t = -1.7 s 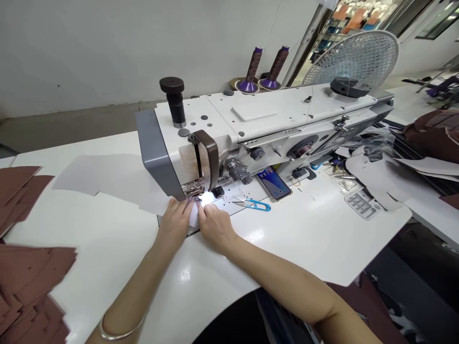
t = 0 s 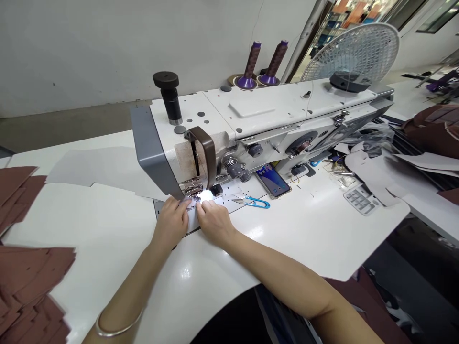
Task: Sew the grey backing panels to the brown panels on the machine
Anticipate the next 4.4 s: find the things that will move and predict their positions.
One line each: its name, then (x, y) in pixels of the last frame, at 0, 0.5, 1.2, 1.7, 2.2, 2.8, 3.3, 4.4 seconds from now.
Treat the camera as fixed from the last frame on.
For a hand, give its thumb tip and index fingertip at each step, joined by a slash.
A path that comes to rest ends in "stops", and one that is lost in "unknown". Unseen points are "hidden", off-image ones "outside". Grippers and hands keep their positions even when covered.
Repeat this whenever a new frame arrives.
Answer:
grey-backed brown panel: (111, 172) (88, 201) (90, 205) (92, 202) (93, 203) (91, 195) (156, 279) (188, 279)
left hand: (185, 209)/(191, 200) (182, 211)/(190, 207) (188, 205)/(195, 204) (182, 210)/(193, 206) (182, 208)/(191, 201) (120, 192)/(131, 182) unknown

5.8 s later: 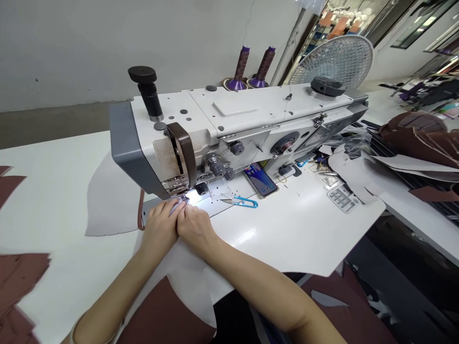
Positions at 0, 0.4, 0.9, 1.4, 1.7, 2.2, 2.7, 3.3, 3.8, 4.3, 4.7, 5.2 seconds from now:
grey-backed brown panel: (176, 282) (180, 279) (179, 276) (179, 267) (176, 262) (169, 258) (161, 243) (179, 269) (178, 260) (174, 246) (168, 231) (157, 221)
left hand: (177, 215)/(186, 205) (177, 213)/(185, 203) (176, 213)/(184, 203) (175, 213)/(185, 203) (175, 212)/(184, 203) (175, 213)/(183, 203) (180, 289)/(190, 294) (175, 219)/(181, 207) (175, 220)/(181, 207) (176, 219)/(183, 206) (175, 214)/(182, 203) (179, 216)/(189, 205)
right hand: (184, 217)/(180, 209) (187, 214)/(183, 210) (189, 213)/(186, 213) (189, 213)/(186, 213) (189, 213)/(186, 212) (188, 214)/(185, 212) (188, 213)/(185, 213) (187, 214)/(185, 216) (188, 214)/(186, 215) (189, 214)/(186, 215) (189, 210)/(187, 205) (194, 213)/(192, 214)

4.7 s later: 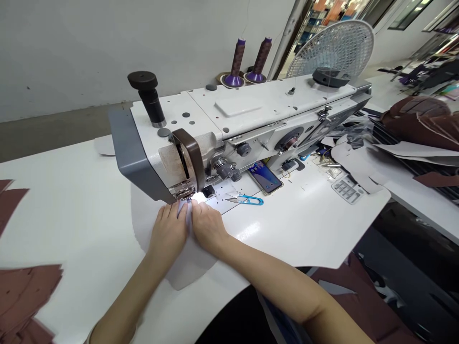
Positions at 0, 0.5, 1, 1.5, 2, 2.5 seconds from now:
grey-backed brown panel: (176, 234) (165, 225) (158, 222) (154, 219) (150, 215) (144, 208)
right hand: (196, 212)/(193, 207) (200, 214)/(198, 216) (198, 216)/(195, 216) (196, 215)/(192, 216) stops

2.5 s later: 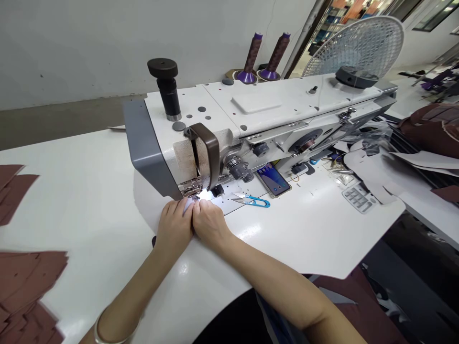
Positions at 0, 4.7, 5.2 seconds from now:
grey-backed brown panel: (149, 203) (145, 172) (145, 172)
right hand: (199, 211)/(196, 214) (217, 185)/(217, 187) (223, 186)/(222, 188)

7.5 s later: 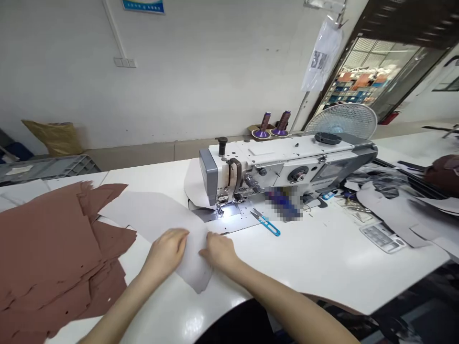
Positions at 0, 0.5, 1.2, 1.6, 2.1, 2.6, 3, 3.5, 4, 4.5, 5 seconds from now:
grey-backed brown panel: (165, 229) (184, 238) (177, 236) (176, 237) (174, 236) (175, 232) (173, 232) (172, 232) (173, 229) (171, 222) (170, 221)
left hand: (186, 242)/(193, 242) (213, 228)/(213, 218) (210, 225)/(223, 218) (210, 226)/(220, 220) (209, 225)/(220, 217) (212, 221)/(221, 215) (213, 221)/(221, 215) (213, 222)/(219, 216) (214, 223)/(219, 217) (215, 221)/(218, 215) (214, 221)/(218, 213)
right hand: (204, 249)/(208, 245) (228, 228)/(225, 232) (226, 227)/(226, 231) (226, 228)/(223, 228) (225, 228)/(223, 228) (226, 224)/(222, 223) (226, 224)/(223, 223) (224, 224)/(222, 224) (223, 224)/(222, 226) (223, 221)/(221, 223) (225, 220)/(224, 221)

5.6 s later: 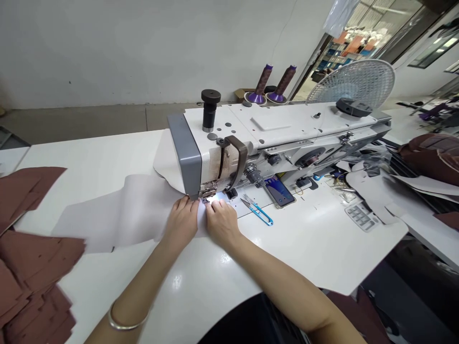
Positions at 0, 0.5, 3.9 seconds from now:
grey-backed brown panel: (131, 212) (131, 213) (137, 203)
left hand: (192, 212)/(199, 201) (192, 211)/(198, 202) (192, 193)/(194, 193)

